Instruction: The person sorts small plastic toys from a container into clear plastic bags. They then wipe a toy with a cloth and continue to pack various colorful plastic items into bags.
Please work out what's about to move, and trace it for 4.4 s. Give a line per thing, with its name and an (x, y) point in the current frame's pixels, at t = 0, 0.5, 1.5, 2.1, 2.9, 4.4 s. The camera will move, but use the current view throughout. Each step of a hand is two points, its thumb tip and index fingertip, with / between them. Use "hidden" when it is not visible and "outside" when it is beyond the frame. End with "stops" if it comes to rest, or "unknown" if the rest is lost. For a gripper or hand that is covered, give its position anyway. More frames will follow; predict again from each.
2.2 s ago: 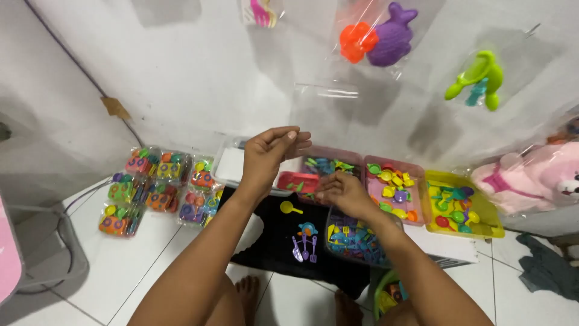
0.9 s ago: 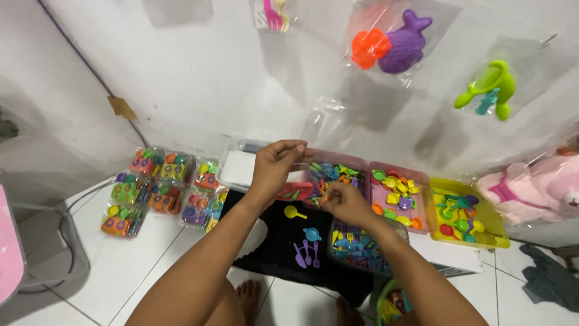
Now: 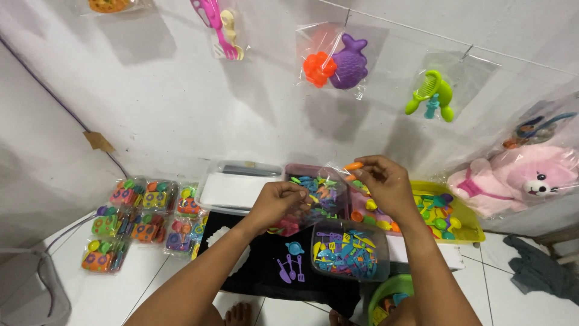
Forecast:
clear plastic bag: (315, 195) (314, 197) (315, 195) (314, 192) (314, 191) (321, 171)
red toy stove: (286, 225) (290, 224) (295, 224) (300, 223) (305, 217) (314, 209)
orange toy carrots: (352, 171) (342, 185) (331, 179) (323, 182) (316, 180) (315, 178)
left hand: (304, 194)/(307, 192) (307, 194)/(309, 194) (310, 189)/(312, 187) (312, 195)/(317, 185) (309, 199)/(317, 184) (304, 188)/(310, 174)
right hand: (357, 172)/(358, 161) (350, 180)/(343, 176) (343, 186)/(344, 174) (330, 184)/(331, 175) (331, 176)/(331, 172) (332, 176)/(332, 174)

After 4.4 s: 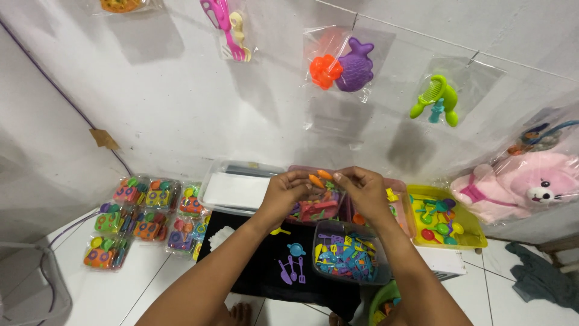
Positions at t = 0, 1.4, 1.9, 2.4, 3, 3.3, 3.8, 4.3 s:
clear plastic bag: (326, 172) (308, 166) (312, 164) (309, 154) (304, 158) (298, 153) (293, 159) (290, 164)
red toy stove: (318, 209) (315, 206) (318, 201) (318, 199) (317, 196) (320, 193) (311, 195) (312, 197)
orange toy carrots: (320, 178) (308, 189) (315, 184) (313, 183) (313, 183) (312, 183) (306, 185) (310, 188)
left hand: (309, 188)/(315, 175) (307, 170)/(306, 159) (311, 181)/(309, 177) (308, 176)/(310, 179) (312, 174)/(311, 181) (312, 174)/(314, 180) (302, 177)/(305, 181) (304, 183)/(307, 182)
right hand: (336, 177)/(336, 175) (319, 206)/(318, 192) (320, 203)/(320, 190) (321, 199)/(322, 184) (316, 203)/(325, 173) (309, 206)/(321, 174) (317, 195)/(318, 184) (325, 181)/(322, 180)

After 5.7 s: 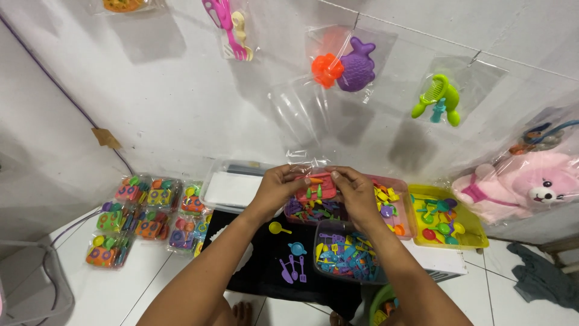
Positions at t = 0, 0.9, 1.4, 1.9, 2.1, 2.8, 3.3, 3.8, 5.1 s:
clear plastic bag: (306, 141) (312, 138) (310, 137) (303, 138) (315, 143) (311, 155) (284, 151) (282, 157) (294, 169)
red toy stove: (316, 187) (313, 181) (309, 184) (309, 186) (314, 190) (295, 190) (281, 191) (276, 195) (281, 204)
left hand: (311, 183)/(308, 170) (312, 191)/(308, 169) (312, 183)/(311, 172) (315, 183)/(311, 178) (317, 185)/(313, 172) (321, 179)/(304, 161) (273, 162)/(285, 159) (269, 166)/(281, 164) (280, 175)/(290, 173)
right hand: (332, 174)/(327, 169) (322, 194)/(327, 162) (318, 193)/(323, 169) (323, 181)/(324, 175) (326, 179)/(328, 174) (319, 181)/(319, 182) (297, 225)/(295, 221) (293, 268)/(292, 264) (290, 256)/(285, 251)

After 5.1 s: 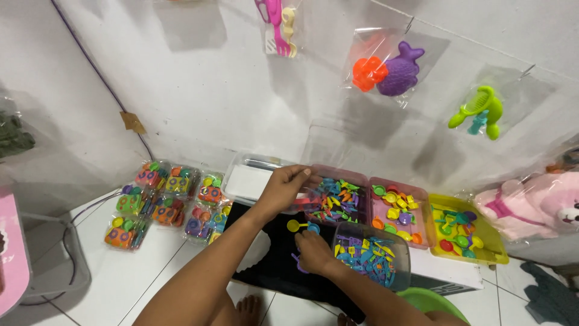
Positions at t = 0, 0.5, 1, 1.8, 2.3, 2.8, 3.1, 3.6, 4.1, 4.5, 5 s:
clear plastic bag: (321, 168) (320, 166) (330, 191) (342, 200) (342, 202) (345, 200) (345, 197) (355, 187) (360, 198) (357, 189) (326, 153)
red toy stove: (306, 202) (303, 198) (291, 215) (311, 227) (311, 227) (318, 228) (327, 231) (337, 222) (352, 240) (348, 236) (345, 198)
purple toy utensils: (300, 263) (303, 250) (371, 174) (371, 178) (378, 178) (361, 187) (355, 187) (360, 183) (363, 198) (357, 196) (333, 159)
left hand: (308, 173)/(316, 172) (304, 169)/(314, 167) (309, 184)/(317, 184) (328, 203)/(335, 207) (330, 203)/(337, 207) (334, 202)/(341, 203) (336, 198)/(345, 198) (344, 190)/(354, 189) (352, 228)/(358, 221) (353, 225)/(358, 217) (345, 189)/(345, 177)
right hand: (306, 254)/(301, 248) (307, 239)/(305, 239) (391, 177)/(396, 174) (385, 177)/(390, 172) (392, 174)/(395, 168) (370, 180)/(374, 172) (366, 176)/(366, 170) (357, 177)/(365, 161) (362, 177)/(368, 165) (360, 189)/(362, 172) (350, 203)/(350, 188)

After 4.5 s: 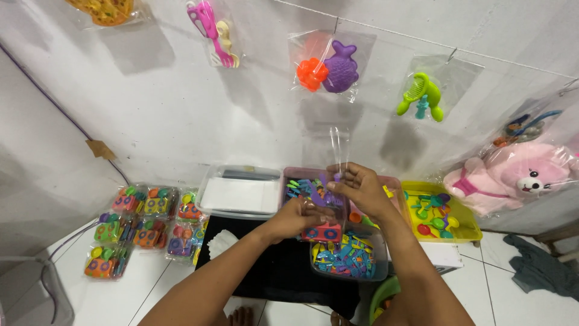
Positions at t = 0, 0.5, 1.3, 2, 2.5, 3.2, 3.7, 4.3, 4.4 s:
clear plastic bag: (326, 186) (292, 155) (289, 174) (294, 164) (305, 154) (335, 189) (327, 195) stops
red toy stove: (322, 233) (315, 197) (319, 205) (310, 205) (312, 190) (304, 212) (306, 216) stops
purple toy utensils: (324, 193) (297, 159) (291, 174) (295, 183) (304, 166) (321, 195) (320, 201) stops
left hand: (325, 222)/(331, 213) (312, 188)/(312, 175) (273, 155)/(285, 146) (282, 160)/(297, 148) (293, 163)/(306, 155) (294, 217)/(306, 204) (297, 221)/(308, 199) (300, 221)/(310, 208) (301, 220)/(310, 208)
right hand: (328, 186)/(329, 169) (321, 200)/(321, 185) (327, 194)/(322, 182) (324, 192)/(316, 186) (327, 182)/(319, 173) (332, 179)/(327, 170) (315, 195)/(318, 189) stops

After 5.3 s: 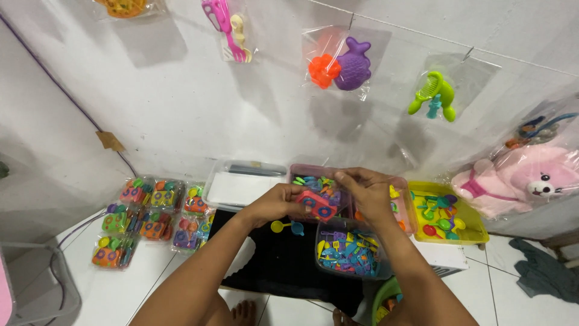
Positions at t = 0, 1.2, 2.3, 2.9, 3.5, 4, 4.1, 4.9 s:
clear plastic bag: (333, 190) (280, 177) (288, 181) (305, 187) (304, 193) (302, 199) (302, 199) (310, 199)
red toy stove: (317, 206) (271, 198) (275, 209) (284, 212) (286, 216) (283, 226) (287, 223) (294, 222)
small blue toy pot: (297, 229) (297, 229) hidden (330, 167) (321, 176) (316, 177) (317, 177) (325, 180)
left hand: (310, 211)/(318, 197) (278, 163)/(282, 157) (281, 164)/(285, 159) (302, 176)/(304, 172) (309, 183)/(312, 179) (305, 185)/(308, 181) (304, 187)/(307, 182) (310, 185)/(314, 182)
right hand: (335, 175)/(336, 173) (301, 238)/(300, 231) (293, 234)/(290, 235) (338, 170)/(335, 165) (330, 173)/(326, 173) (329, 174)/(327, 176) (331, 173)/(326, 175) (334, 178)/(332, 177)

